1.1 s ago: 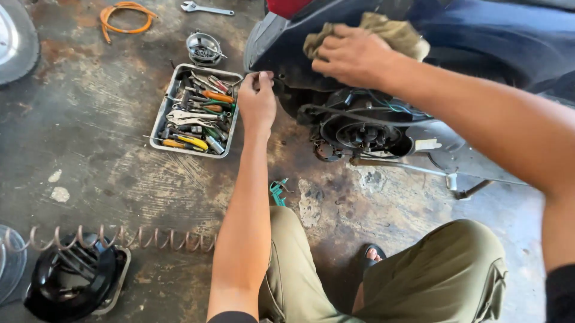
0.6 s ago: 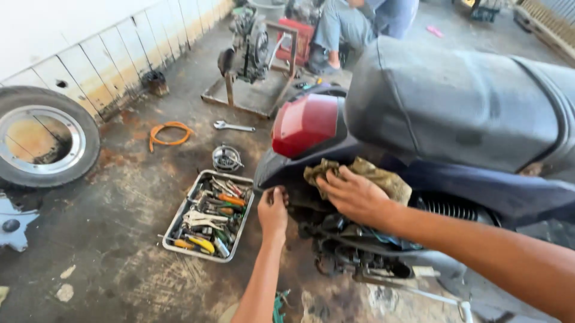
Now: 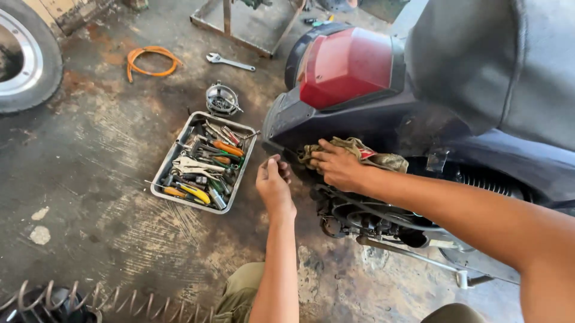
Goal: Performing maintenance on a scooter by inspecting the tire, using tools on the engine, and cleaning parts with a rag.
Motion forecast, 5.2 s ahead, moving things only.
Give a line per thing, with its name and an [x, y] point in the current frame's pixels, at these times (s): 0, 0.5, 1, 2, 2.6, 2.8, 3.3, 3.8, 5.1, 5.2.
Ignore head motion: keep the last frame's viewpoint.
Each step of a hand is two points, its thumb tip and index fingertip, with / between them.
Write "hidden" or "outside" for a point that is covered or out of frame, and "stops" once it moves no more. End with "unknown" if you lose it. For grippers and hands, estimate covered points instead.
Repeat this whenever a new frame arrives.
dirty olive-khaki rag: [356, 153] [367, 138] [376, 132] [353, 139] [356, 142] [384, 109] [322, 156] [329, 142] [333, 152] [324, 151]
left hand: [271, 160]/[278, 157] [248, 158]/[253, 154] [244, 162]/[250, 157] [234, 160]/[242, 155] [233, 161]/[241, 156] [242, 163]/[247, 155] [307, 164]/[319, 152] [331, 163]/[323, 148] [350, 161]/[304, 130] [338, 163]/[301, 128]
right hand: [322, 168]/[318, 164] [347, 166]/[338, 162] [319, 166]/[310, 160] [335, 165]/[334, 165] [327, 164]/[328, 163] [349, 137]/[338, 128] [331, 158]/[328, 149] [339, 266]/[330, 249] [370, 267]/[360, 246] [370, 267]/[359, 247]

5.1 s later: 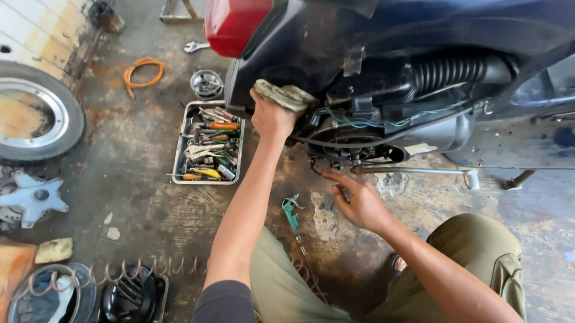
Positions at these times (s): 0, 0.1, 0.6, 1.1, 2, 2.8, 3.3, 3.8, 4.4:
dirty olive-khaki rag: [286, 96] [283, 98] [254, 100] [240, 106] [260, 82] [264, 59] [287, 43] [259, 145] [323, 205]
left hand: [304, 99]/[250, 85] [301, 104]/[253, 84] [259, 114]/[240, 94] [249, 110]/[219, 96] [278, 80]/[244, 70] [299, 55]/[290, 50] [321, 32]/[311, 45] [239, 140]/[226, 137] [303, 191]/[303, 187]
right hand: [333, 192]/[319, 176] [335, 193]/[319, 177] [345, 192]/[328, 175] [345, 189]/[327, 172] [338, 190]/[321, 173] [343, 173]/[326, 158] [368, 109]/[359, 78] [340, 176]/[329, 157] [364, 196]/[349, 181]

